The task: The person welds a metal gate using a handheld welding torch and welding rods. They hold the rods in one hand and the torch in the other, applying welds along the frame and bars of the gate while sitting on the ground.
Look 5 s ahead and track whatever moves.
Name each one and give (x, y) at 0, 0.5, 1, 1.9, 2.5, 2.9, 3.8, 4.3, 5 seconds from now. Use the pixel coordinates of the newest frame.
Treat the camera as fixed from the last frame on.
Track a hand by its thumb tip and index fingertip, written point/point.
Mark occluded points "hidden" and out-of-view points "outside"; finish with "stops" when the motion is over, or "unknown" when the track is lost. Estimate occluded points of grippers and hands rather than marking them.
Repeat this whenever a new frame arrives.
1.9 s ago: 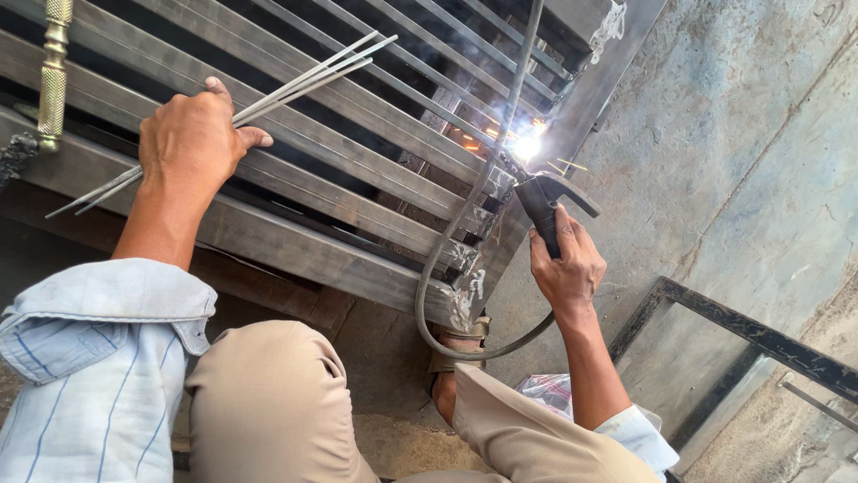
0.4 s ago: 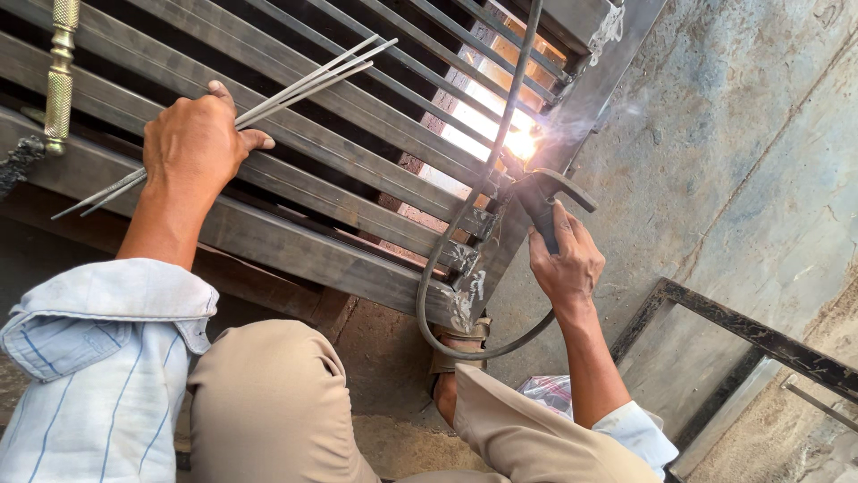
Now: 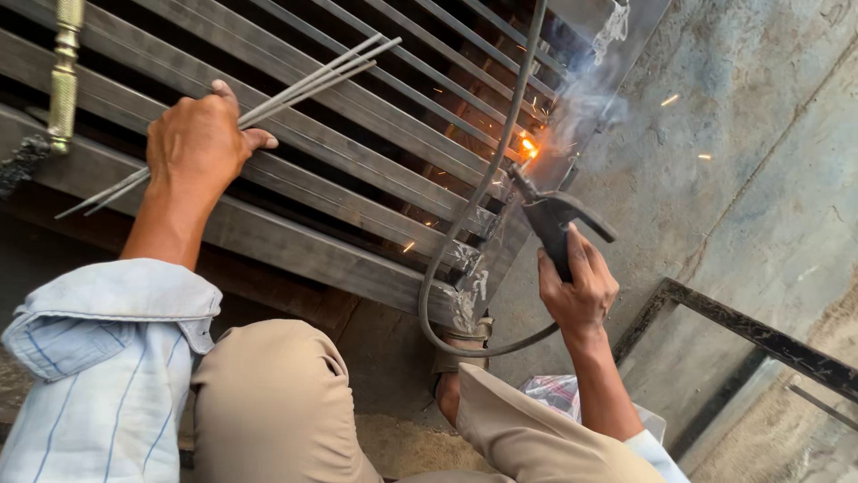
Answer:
black welding torch (electrode holder) with cable: (552, 225) (536, 227) (540, 225) (539, 221) (543, 222) (542, 219) (625, 235) (674, 329) (571, 317)
bunch of gray welding rods: (241, 122) (240, 122) (240, 123) (241, 122) (241, 121) (240, 121) (241, 118) (216, 142) (343, 236)
left hand: (273, 139)/(221, 89) (273, 138)/(219, 93) (273, 138)/(220, 92) (273, 137)/(220, 98) (271, 139)/(222, 109) (273, 139)/(217, 88) (278, 139)/(225, 111) (279, 147)/(229, 148) (404, 248)/(372, 225)
right hand: (546, 250)/(571, 222) (534, 254)/(556, 225) (535, 249)/(555, 220) (536, 247)/(556, 219) (538, 246)/(558, 215) (538, 244)/(559, 214) (615, 255)/(645, 233) (643, 339)/(676, 337) (553, 336)/(591, 317)

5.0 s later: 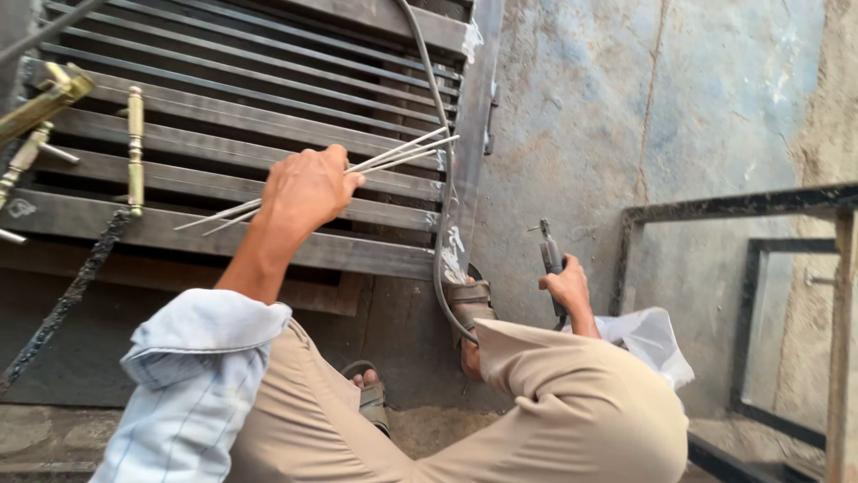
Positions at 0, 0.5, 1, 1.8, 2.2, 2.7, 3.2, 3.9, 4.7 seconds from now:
black welding torch (electrode holder) with cable: (552, 260) (548, 251) (544, 242) (537, 252) (594, 264) hidden hidden outside outside
bunch of gray welding rods: (322, 181) (310, 157) (317, 177) (332, 176) (278, 148) (116, 281) (14, 281) outside (33, 33)
left hand: (362, 175)/(339, 173) (344, 147)/(320, 150) (355, 168)/(329, 168) (368, 171)/(346, 172) (316, 137)/(291, 143) (131, 297)/(125, 315) (33, 295)/(39, 312) outside (47, 50)/(32, 40)
right hand: (543, 280)/(569, 256) (681, 203)/(696, 198) (534, 252)/(557, 235) (527, 264)/(550, 252) (579, 247)/(591, 259) (694, 257)/(693, 260) (524, 68)/(525, 66) outside outside

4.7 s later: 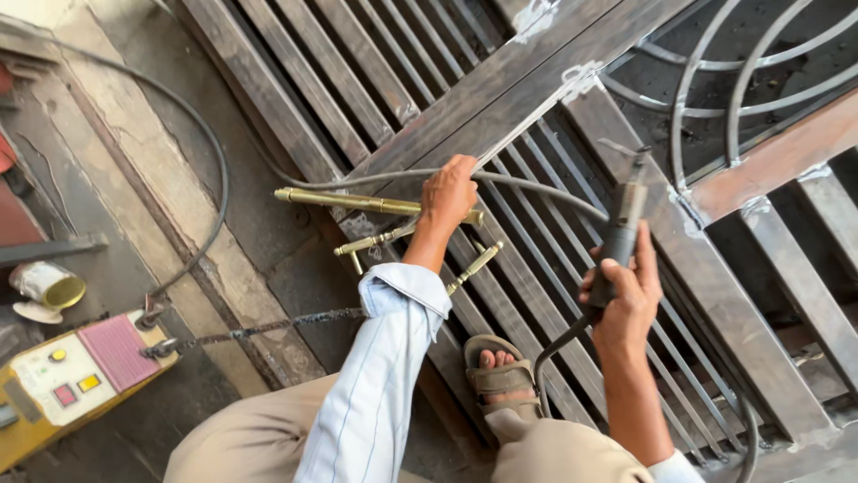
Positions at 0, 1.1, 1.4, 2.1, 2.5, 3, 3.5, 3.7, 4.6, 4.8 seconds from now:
black welding torch (electrode holder) with cable: (618, 241) (503, 215) (503, 212) (504, 210) (506, 215) (507, 212) stops
bunch of gray welding rods: (476, 165) (338, 212) stops
left hand: (472, 181)/(471, 169) (343, 213)/(350, 192) (340, 215)/(353, 196) (341, 215)/(353, 193) (344, 213)/(354, 193) stops
right hand: (608, 266)/(641, 221) (490, 248)/(522, 214) (490, 245)/(522, 210) (494, 244)/(521, 208) (497, 244)/(524, 209) (498, 244)/(523, 209) (500, 243)/(523, 207) (500, 243)/(524, 206) (502, 244)/(526, 204) (506, 247)/(527, 208)

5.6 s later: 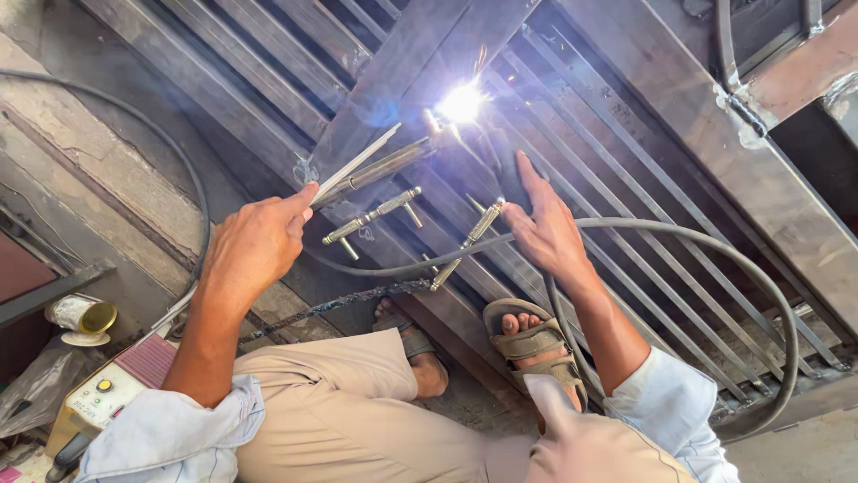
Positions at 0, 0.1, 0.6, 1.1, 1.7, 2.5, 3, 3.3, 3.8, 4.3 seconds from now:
black welding torch (electrode holder) with cable: (505, 161) (509, 163) (839, 240) (589, 198) (523, 252) (606, 302) (608, 312) (595, 318) (560, 328) (561, 317)
bunch of gray welding rods: (292, 216) (294, 216) (263, 228) (160, 292) (196, 344) (174, 328) (216, 274) (245, 294) (251, 313) (278, 323)
single gray welding rod: hidden hidden hidden hidden hidden (157, 331) (223, 245) (212, 256) (227, 284) (304, 269)
left hand: (305, 216)/(313, 188) (304, 215)/(313, 187) (293, 207)/(289, 199) (178, 284)/(156, 284) (200, 353)/(186, 346) (220, 331)/(233, 305) (256, 264)/(242, 241) (267, 261)/(268, 246) (273, 286)/(273, 279) (329, 314)/(325, 313)
right hand: (507, 211)/(526, 155) (507, 205)/(529, 146) (775, 261)/(782, 211) (560, 229)/(571, 166) (506, 294)/(481, 216) (574, 347)/(558, 245) (579, 353)/(561, 254) (574, 356)/(541, 263) (550, 367)/(513, 296) (541, 351)/(520, 283)

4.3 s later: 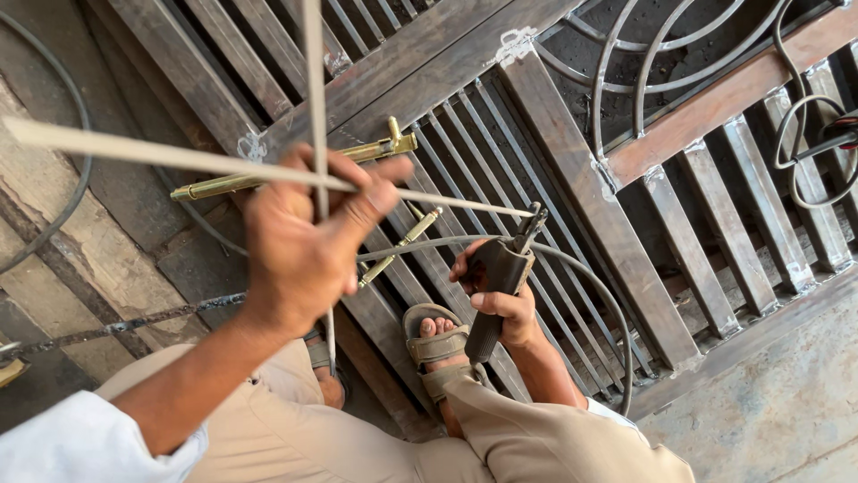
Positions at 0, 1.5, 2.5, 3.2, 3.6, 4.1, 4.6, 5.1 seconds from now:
black welding torch (electrode holder) with cable: (501, 279) (643, 311) (631, 307) (618, 276) (607, 263) (597, 249) (609, 253) (606, 274)
bunch of gray welding rods: (322, 181) (420, 210) (387, 131) (234, 94) (244, 81) (242, 76) (240, 71) (233, 70)
single gray welding rod: (308, 178) (531, 221) (515, 199) (556, 163) (548, 156) (542, 146) (546, 149) (546, 164)
left hand: (377, 177)/(364, 184) (422, 224)/(415, 207) (373, 138)/(363, 130) (300, 104)/(301, 95) (308, 92)/(311, 81) (306, 88)/(309, 79) (301, 85)/(305, 76) (298, 86)/(302, 77)
right hand: (484, 307)/(469, 253) (609, 327)/(629, 265) (596, 325)/(638, 256) (582, 277)/(646, 228) (574, 265)/(632, 220) (570, 253)/(624, 207) (575, 260)/(635, 204) (569, 278)/(628, 224)

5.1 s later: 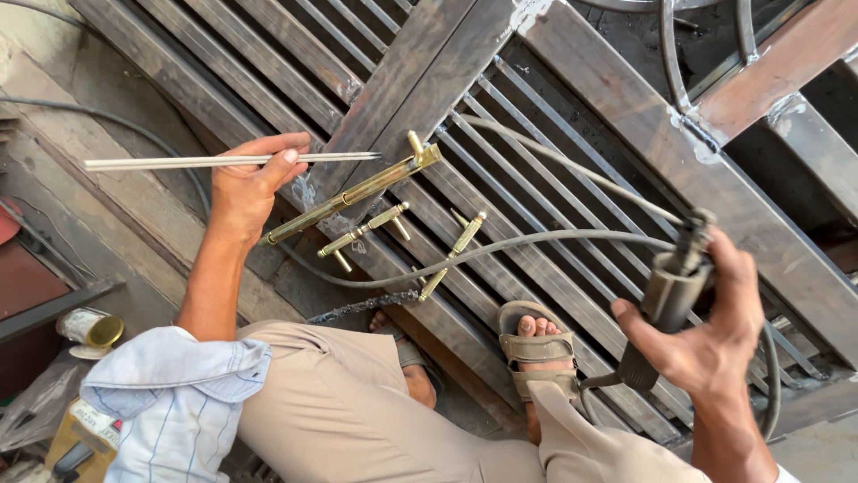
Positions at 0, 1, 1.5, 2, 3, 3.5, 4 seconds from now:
black welding torch (electrode holder) with cable: (669, 298) (650, 291) (642, 278) (683, 294) (676, 268) (654, 258) (647, 256)
bunch of gray welding rods: (236, 161) (269, 156) (242, 175) (237, 163) (239, 180) (245, 183) (247, 180)
single gray welding rod: (571, 165) (558, 161) (551, 157) (587, 155) (629, 110) (606, 104) (603, 110)
right hand: (620, 302)/(697, 229) (599, 292)/(673, 233) (600, 291)/(664, 226) (633, 300)/(703, 240) (637, 258)/(712, 233) (624, 249)/(678, 225) (620, 249)/(670, 220)

